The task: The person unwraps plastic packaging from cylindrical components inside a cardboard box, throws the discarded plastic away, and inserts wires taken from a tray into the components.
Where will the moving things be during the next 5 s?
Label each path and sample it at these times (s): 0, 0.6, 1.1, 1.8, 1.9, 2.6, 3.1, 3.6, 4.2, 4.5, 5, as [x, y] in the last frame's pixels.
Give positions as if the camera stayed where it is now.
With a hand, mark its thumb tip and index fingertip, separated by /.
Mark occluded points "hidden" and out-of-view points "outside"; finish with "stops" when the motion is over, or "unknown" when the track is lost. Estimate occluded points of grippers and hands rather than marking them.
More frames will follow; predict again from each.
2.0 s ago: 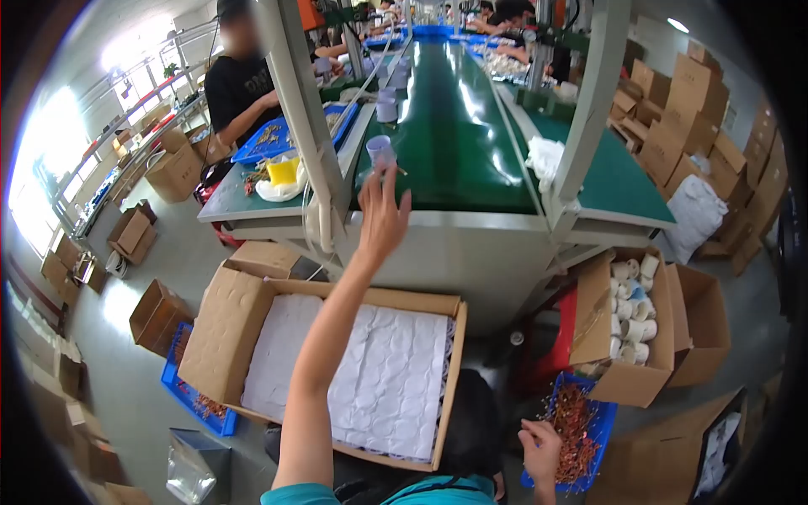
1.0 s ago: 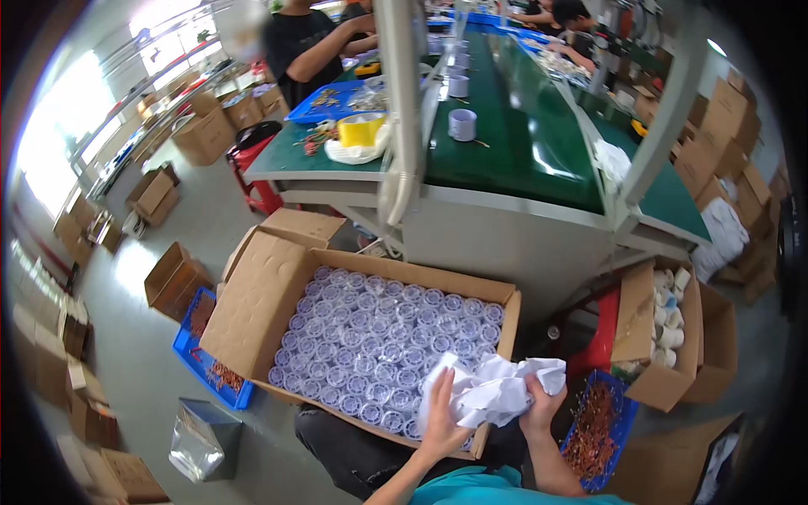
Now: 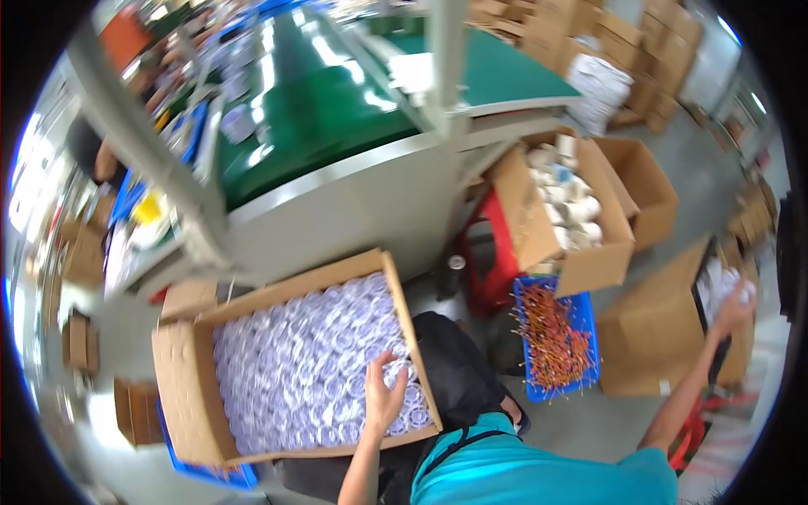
left hand: [404, 371]/[391, 354] outside outside [261, 492]/[243, 488] [283, 458]/[265, 449] [341, 360]/[335, 347] [358, 299]/[354, 294] [349, 289]/[346, 290] [354, 296]/[346, 296] [340, 302]/[339, 307] [365, 317]/[353, 313]
right hand: [741, 273]/[745, 283] [475, 321]/[467, 310] [368, 300]/[363, 291] [367, 287]/[360, 280] [369, 283]/[366, 277] [364, 289]/[357, 284] [361, 278]/[351, 269] [374, 291]/[370, 289] [363, 272]/[357, 269] [371, 292]/[356, 278] [363, 281]/[357, 278]

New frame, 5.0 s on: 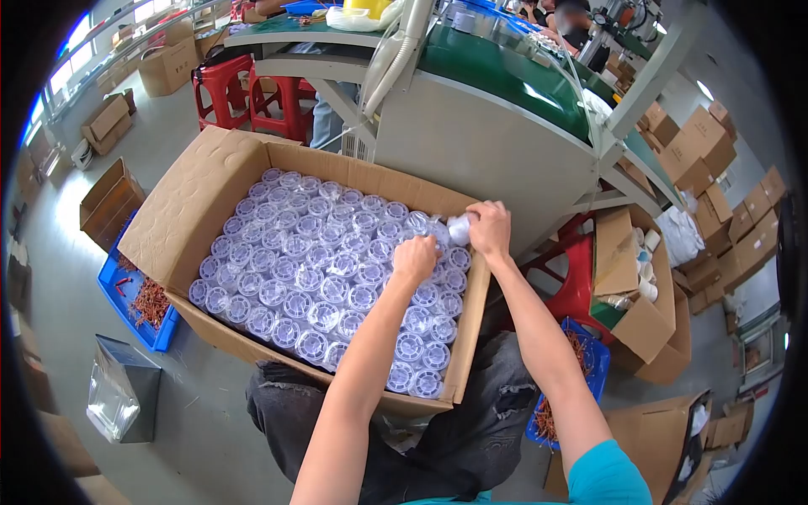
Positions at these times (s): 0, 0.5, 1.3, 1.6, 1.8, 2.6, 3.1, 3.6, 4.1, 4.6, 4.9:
bunch of clear plastic wrappers: hidden hidden hidden [411, 244] [400, 270] [404, 281] [400, 277] [438, 256] [426, 279] [416, 294] [419, 286]
bunch of clear plastic wrappers: [454, 231] [452, 247] [471, 231] [454, 232] [453, 240] [466, 252] [470, 250] [456, 298] [461, 295] [464, 300] [458, 301]
lavender cylindrical component: [460, 230] [449, 248] [467, 235] hidden hidden hidden hidden [463, 238] stops
left hand: [441, 254]/[430, 244] [428, 256]/[427, 252] [450, 236]/[442, 229] [428, 207]/[426, 199] [416, 235]/[408, 226] [420, 238]/[413, 236] [415, 243]/[414, 240] [447, 231]/[447, 227] [430, 279]/[423, 268] [435, 263]/[429, 257] [437, 249]/[431, 238]
right hand: [474, 216]/[469, 211] [462, 240]/[457, 226] [487, 210]/[491, 191] [482, 206]/[475, 197] [461, 260]/[458, 252] [476, 217]/[472, 200] [482, 207]/[475, 188] [453, 292]/[450, 277] [462, 276]/[454, 273] [458, 274]/[451, 262] [459, 278]/[451, 273]

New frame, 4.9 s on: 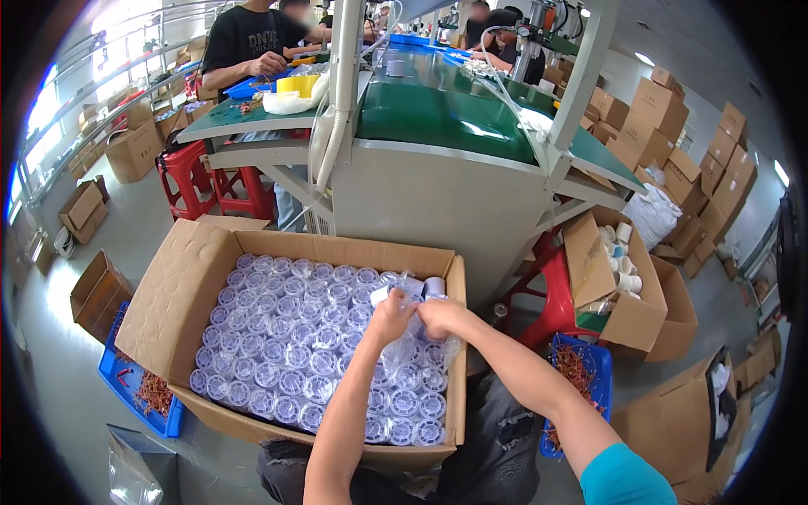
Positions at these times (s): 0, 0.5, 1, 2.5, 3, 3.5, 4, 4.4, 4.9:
bunch of clear plastic wrappers: [401, 343] [405, 334] [358, 353] [374, 362] [374, 361] [372, 331] [352, 385] [366, 374] [370, 340]
bunch of clear plastic wrappers: [442, 348] [449, 347] [443, 318] [406, 311] [416, 292] [461, 357] [454, 359] [444, 351] [442, 332]
left hand: [410, 306]/[403, 296] [405, 299]/[403, 288] [387, 314]/[382, 303] [383, 327]/[381, 316] [388, 314]/[386, 308] [367, 291]/[366, 287] [382, 355]/[375, 347] [385, 338]/[379, 333] [362, 296]/[352, 297]
right hand: [438, 327]/[430, 324] [440, 324]/[435, 317] [441, 276]/[444, 277] [395, 282]/[397, 278] [428, 264]/[427, 261] [437, 357]/[432, 344] [433, 352]/[428, 345] [423, 327]/[419, 326] [432, 284]/[434, 297]

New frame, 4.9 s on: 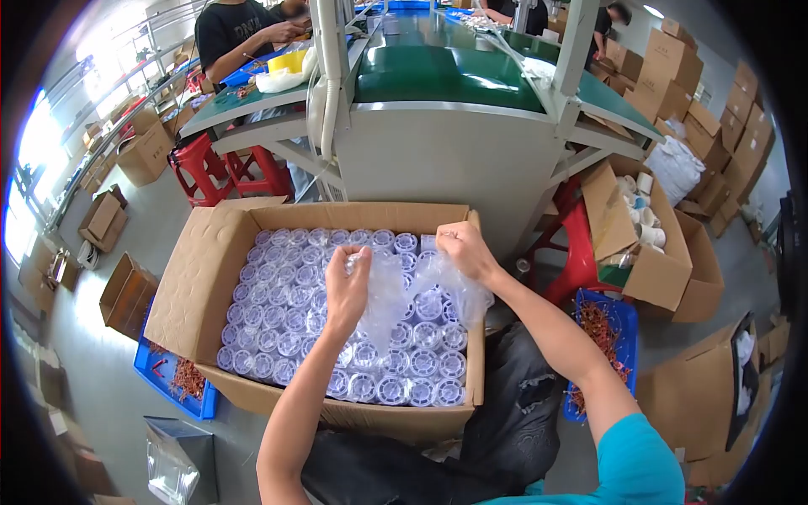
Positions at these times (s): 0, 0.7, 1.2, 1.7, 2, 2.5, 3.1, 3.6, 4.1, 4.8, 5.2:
bunch of clear plastic wrappers: [381, 300] [381, 355] [354, 357] [368, 360] [372, 356] [363, 343] [380, 348] [414, 365] [401, 362] [348, 358] [373, 382]
bunch of clear plastic wrappers: [454, 288] [449, 297] [482, 314] [486, 317] [482, 327] [485, 319] [484, 332] [476, 326] [470, 327] [484, 342] [477, 363]
left hand: [370, 256]/[362, 258] [401, 335]/[392, 324] [396, 347]/[393, 330] [395, 327]/[390, 317] [398, 319]/[389, 308] [401, 322]/[398, 314] [426, 349]/[423, 340] [429, 325]/[429, 313] [423, 315]/[416, 304] [397, 372]/[393, 359] [401, 362]/[398, 349]
right hand: [440, 239]/[444, 252] [435, 274]/[435, 268] [451, 340]/[443, 336] [455, 336]/[449, 329] [452, 337]/[450, 332] [456, 340]/[452, 335] [463, 338]/[452, 331] [451, 317]/[439, 318] [432, 313]/[426, 305] [452, 369]/[443, 367] [448, 365]/[438, 364]

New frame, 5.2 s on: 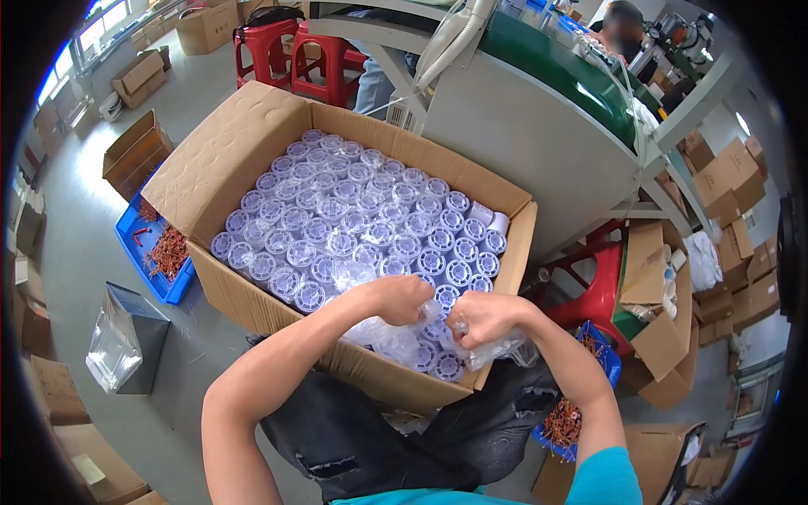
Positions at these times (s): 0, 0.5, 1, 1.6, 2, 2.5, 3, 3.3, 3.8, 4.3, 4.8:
bunch of clear plastic wrappers: [383, 328] [370, 298] [376, 326] [397, 312] [337, 303] [343, 303] [348, 299] [375, 298] [363, 311] [376, 333] [412, 350]
bunch of clear plastic wrappers: [497, 348] [489, 347] [485, 344] [488, 331] [489, 347] [494, 366] [496, 361] [498, 356] [499, 363] [501, 323] [502, 329]
left hand: [421, 317]/[421, 303] [405, 319]/[408, 302] [406, 318]/[407, 305] [421, 284]/[432, 274] [392, 350]/[395, 344] [399, 351]/[405, 339] [408, 355]/[420, 341] [413, 356]/[420, 349] [420, 354]/[432, 342] [427, 360]/[443, 341] [438, 334]/[457, 324]
right hand: [470, 339]/[457, 335] [452, 332]/[441, 323] [459, 325]/[451, 319] [480, 301]/[458, 296] [446, 373]/[441, 367] [462, 373]/[460, 362] [451, 344]/[441, 332] [456, 328]/[446, 316] [458, 377]/[458, 361] [470, 295]/[465, 283] [463, 296]/[454, 277]

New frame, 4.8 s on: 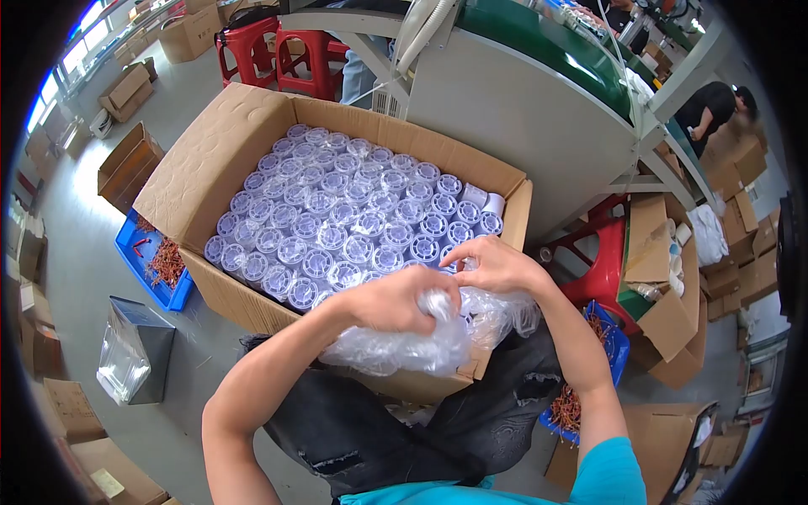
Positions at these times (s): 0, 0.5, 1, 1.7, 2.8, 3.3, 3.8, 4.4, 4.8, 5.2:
bunch of clear plastic wrappers: [401, 343] [256, 284] [269, 277] [263, 278] [278, 293] [286, 312] [277, 287] [294, 291] [281, 285] [291, 297]
bunch of clear plastic wrappers: [499, 316] [432, 314] [417, 343] [430, 305] [427, 284] [423, 289] [413, 265] [438, 253] [440, 273] [437, 261]
left hand: [427, 325]/[447, 314] [317, 300]/[325, 291] [326, 314]/[330, 304] [333, 322]/[329, 304] [322, 288]/[320, 275] [343, 303]/[344, 291] [363, 287]/[345, 272] [351, 279]/[346, 265] [338, 283]/[342, 269] [362, 279]/[352, 267]
right hand: [456, 283]/[447, 264] [372, 328]/[371, 320] [361, 327]/[364, 315] [378, 302]/[381, 289] [406, 241]/[396, 229] [395, 261]/[392, 258] [408, 204]/[410, 202] [433, 195]/[432, 182] [409, 243]/[406, 234] [409, 218]/[415, 209]

